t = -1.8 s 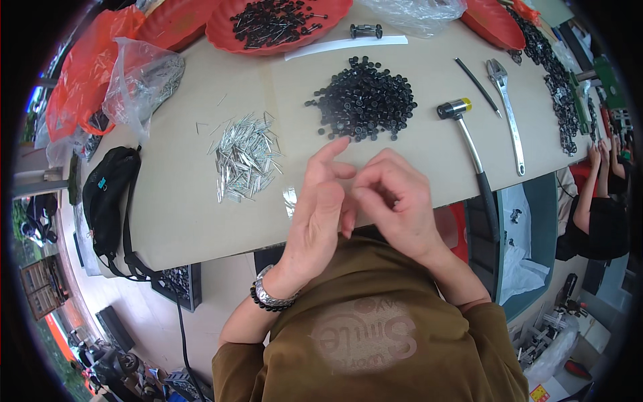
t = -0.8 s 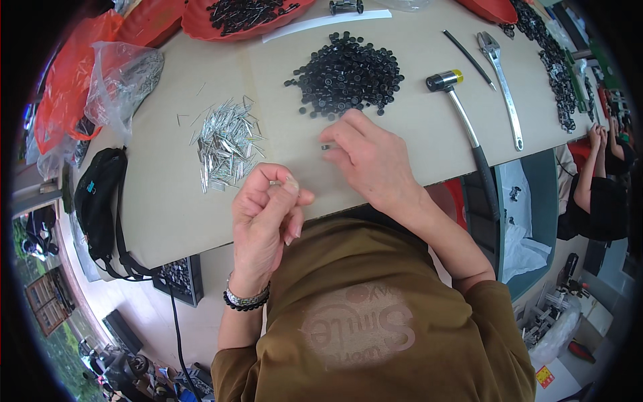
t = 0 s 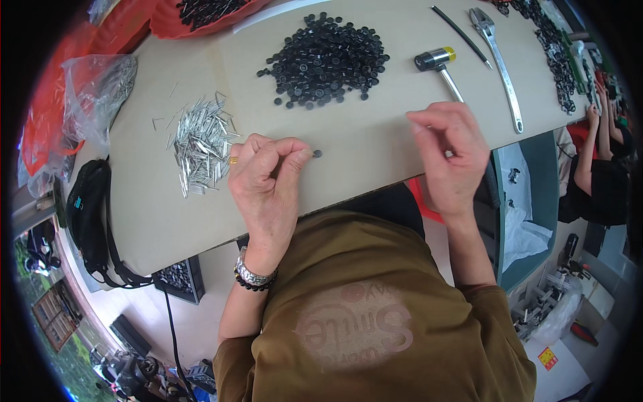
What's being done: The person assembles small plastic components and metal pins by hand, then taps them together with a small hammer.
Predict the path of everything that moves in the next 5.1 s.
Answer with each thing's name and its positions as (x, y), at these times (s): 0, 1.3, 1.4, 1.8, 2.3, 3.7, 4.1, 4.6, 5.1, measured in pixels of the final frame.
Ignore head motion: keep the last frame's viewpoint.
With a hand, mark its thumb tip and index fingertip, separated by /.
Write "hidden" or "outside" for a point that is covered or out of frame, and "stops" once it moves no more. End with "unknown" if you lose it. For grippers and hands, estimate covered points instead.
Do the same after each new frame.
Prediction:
small hammer with black and yellow head: (457, 94) (457, 94) (457, 94) (457, 94) (457, 94) (459, 96) (367, 171) (355, 158) (468, 99)
thin metal pin: (310, 154) (319, 155) (320, 155) (323, 151) (325, 151) (306, 142) (302, 142) (298, 141) (293, 141)
small black plastic wheel: hidden (364, 97) (364, 97) (365, 98) (336, 140) (308, 140) (304, 140) (298, 139) (293, 138)
left hand: (304, 152)/(300, 149) (308, 153)/(309, 152) (309, 153)/(310, 153) (314, 154)/(314, 155) (316, 155)/(314, 154) (299, 147)/(298, 141) (300, 150)/(298, 143) (302, 149)/(299, 142) (291, 140)/(286, 137)
right hand: (415, 128)/(411, 118) (395, 108)/(394, 96) (370, 109)/(379, 98) (369, 103)/(376, 94) (342, 139)/(345, 129) (461, 108)/(460, 80) (398, 175)/(354, 127) (394, 172)/(342, 121) (471, 109)/(465, 74)

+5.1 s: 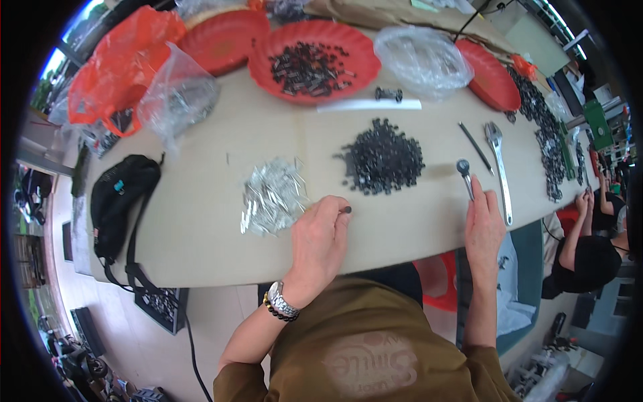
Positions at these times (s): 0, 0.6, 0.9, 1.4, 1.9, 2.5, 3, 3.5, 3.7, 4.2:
thin metal pin: hidden hidden hidden (294, 160) (338, 219) (361, 220) (360, 217) (364, 217) (366, 218) (372, 216)
small black plastic wheel: hidden hidden hidden hidden (384, 198) (367, 216) (363, 217) (365, 218) hidden hidden
left hand: (342, 210)/(340, 207) (252, 94)/(241, 94) (258, 135)/(250, 134) (289, 161)/(291, 161) (332, 215)/(331, 213) (355, 221)/(355, 217) (353, 213)/(354, 209) (356, 212)/(358, 210) (358, 214)/(360, 213) (362, 214)/(364, 213)
right hand: (472, 204)/(472, 176) (469, 195)/(473, 171) (468, 196)/(473, 172) (390, 200)/(392, 186) (386, 201)/(393, 197) (383, 209)/(383, 204) (464, 196)/(460, 189) (469, 197)/(470, 187) (457, 197)/(462, 188) (396, 189)/(398, 186)

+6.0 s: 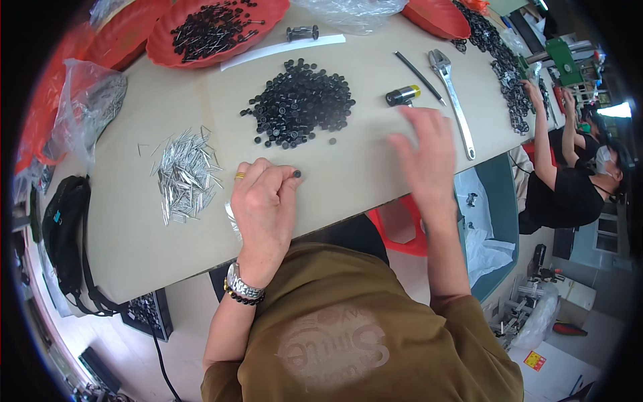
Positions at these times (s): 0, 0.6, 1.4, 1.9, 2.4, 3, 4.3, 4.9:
small hammer with black and yellow head: (411, 109) (352, 185) (380, 145) (436, 117) (440, 121) (445, 126) stops
thin metal pin: hidden hidden hidden hidden (152, 139) (157, 151) (286, 163) (303, 165)
small black plastic wheel: (333, 141) (333, 141) (333, 141) (333, 141) (333, 141) (335, 139) (312, 165) (307, 166)
left hand: (293, 182)/(289, 177) (286, 175)/(284, 170) (284, 171)/(283, 171) (190, 34)/(177, 31) (143, 145)/(140, 135) (150, 150)/(147, 149) (275, 163)/(281, 163) (296, 163)/(293, 159)
right hand: (394, 137)/(403, 107) (372, 192)/(338, 148) (395, 162)/(373, 119) (440, 129)/(441, 103) (444, 128)/(446, 100) (347, 143)/(347, 135) (412, 134)/(411, 129) (439, 135)/(438, 130)

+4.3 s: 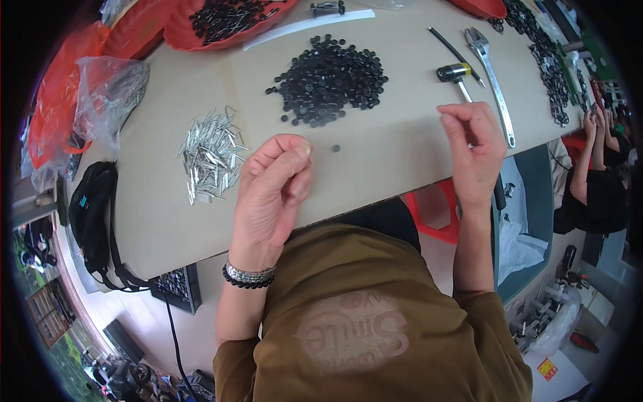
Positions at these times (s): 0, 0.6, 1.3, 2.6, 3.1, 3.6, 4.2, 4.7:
small hammer with black and yellow head: (469, 103) (469, 103) (469, 103) (469, 103) (469, 103) (469, 103) (469, 100) (375, 161)
thin metal pin: (308, 147) (329, 147) hidden hidden hidden hidden (339, 144) hidden
small black plastic wheel: hidden hidden hidden (371, 114) (341, 145) (341, 144) (341, 142) hidden
left hand: (297, 147)/(303, 147) (321, 146)/(318, 142) (330, 146)/(327, 145) stops
right hand: (443, 116)/(442, 111) (471, 118)/(471, 113) (466, 115)/(467, 108) (378, 117)/(380, 111) (346, 142)/(346, 137) (344, 148)/(344, 140) (468, 107)/(469, 84) (403, 173)/(370, 128)

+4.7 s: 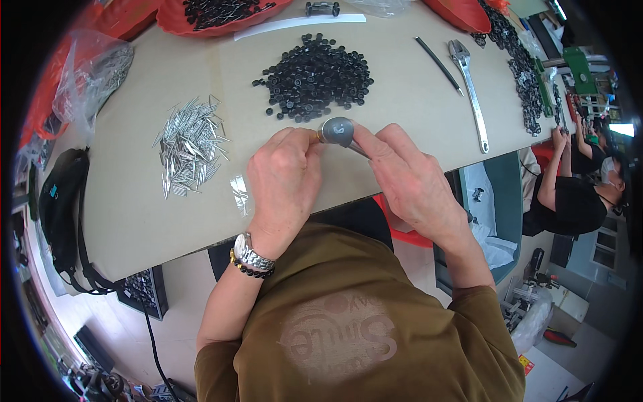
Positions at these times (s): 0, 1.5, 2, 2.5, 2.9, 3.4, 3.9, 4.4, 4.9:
small hammer with black and yellow head: (364, 154) (357, 149) (436, 109) (445, 127) stops
thin metal pin: hidden hidden (254, 89) (335, 102) (342, 53) (347, 13) (294, 176) (318, 148) (317, 152)
small black plastic wheel: hidden hidden (257, 86) (340, 103) (347, 54) (352, 14) (290, 179) hidden hidden
black toy car chassis: (323, 9) (323, 9) (323, 9) (323, 9) (323, 9) (314, 18) (294, 133) (309, 164) (315, 165)
left hand: (311, 146)/(310, 142) (307, 141)/(308, 139) (260, 94)/(261, 100) (322, 84)/(328, 96) (296, 44)/(313, 51) (274, 60)/(304, 67) (263, 124)/(291, 124) (281, 150)/(305, 152) (295, 164)/(307, 156)
right hand: (383, 170)/(355, 125) (377, 166)/(351, 118) (437, 117)/(436, 89) (328, 113)/(337, 81) (331, 10)/(332, 9) (325, 19)/(321, 19) (303, 170)/(299, 157) (316, 158)/(320, 143) (314, 162)/(326, 150)

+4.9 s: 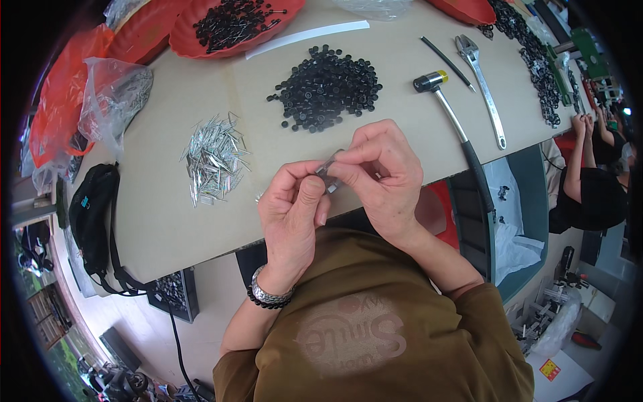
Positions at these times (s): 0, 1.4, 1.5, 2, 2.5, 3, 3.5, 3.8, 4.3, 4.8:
black toy car chassis: (330, 173) (276, 139) (255, 115) (228, 86) stops
thin metal pin: hidden hidden hidden hidden (223, 142) (263, 155) (313, 172) (319, 186) (318, 171) (309, 166)
small black plastic wheel: hidden hidden hidden hidden hidden hidden hidden hidden (349, 132) (336, 140)
left hand: (311, 173)/(323, 165) (247, 122)/(262, 129) (231, 97)/(244, 107) (214, 56)/(218, 73) (225, 145)/(224, 118) (279, 171)/(271, 146) (304, 164)/(296, 133) (307, 173)/(308, 169) (304, 165)/(303, 163) (301, 165)/(298, 162)
right hand: (329, 170)/(339, 158) (263, 19)/(278, 3) (260, 5)/outside (411, 80)/(416, 70) (369, 119)/(373, 108) (360, 142)/(361, 130) (313, 181)/(326, 176) (330, 183)/(338, 175) (359, 132)/(360, 124) (345, 148)/(349, 141)

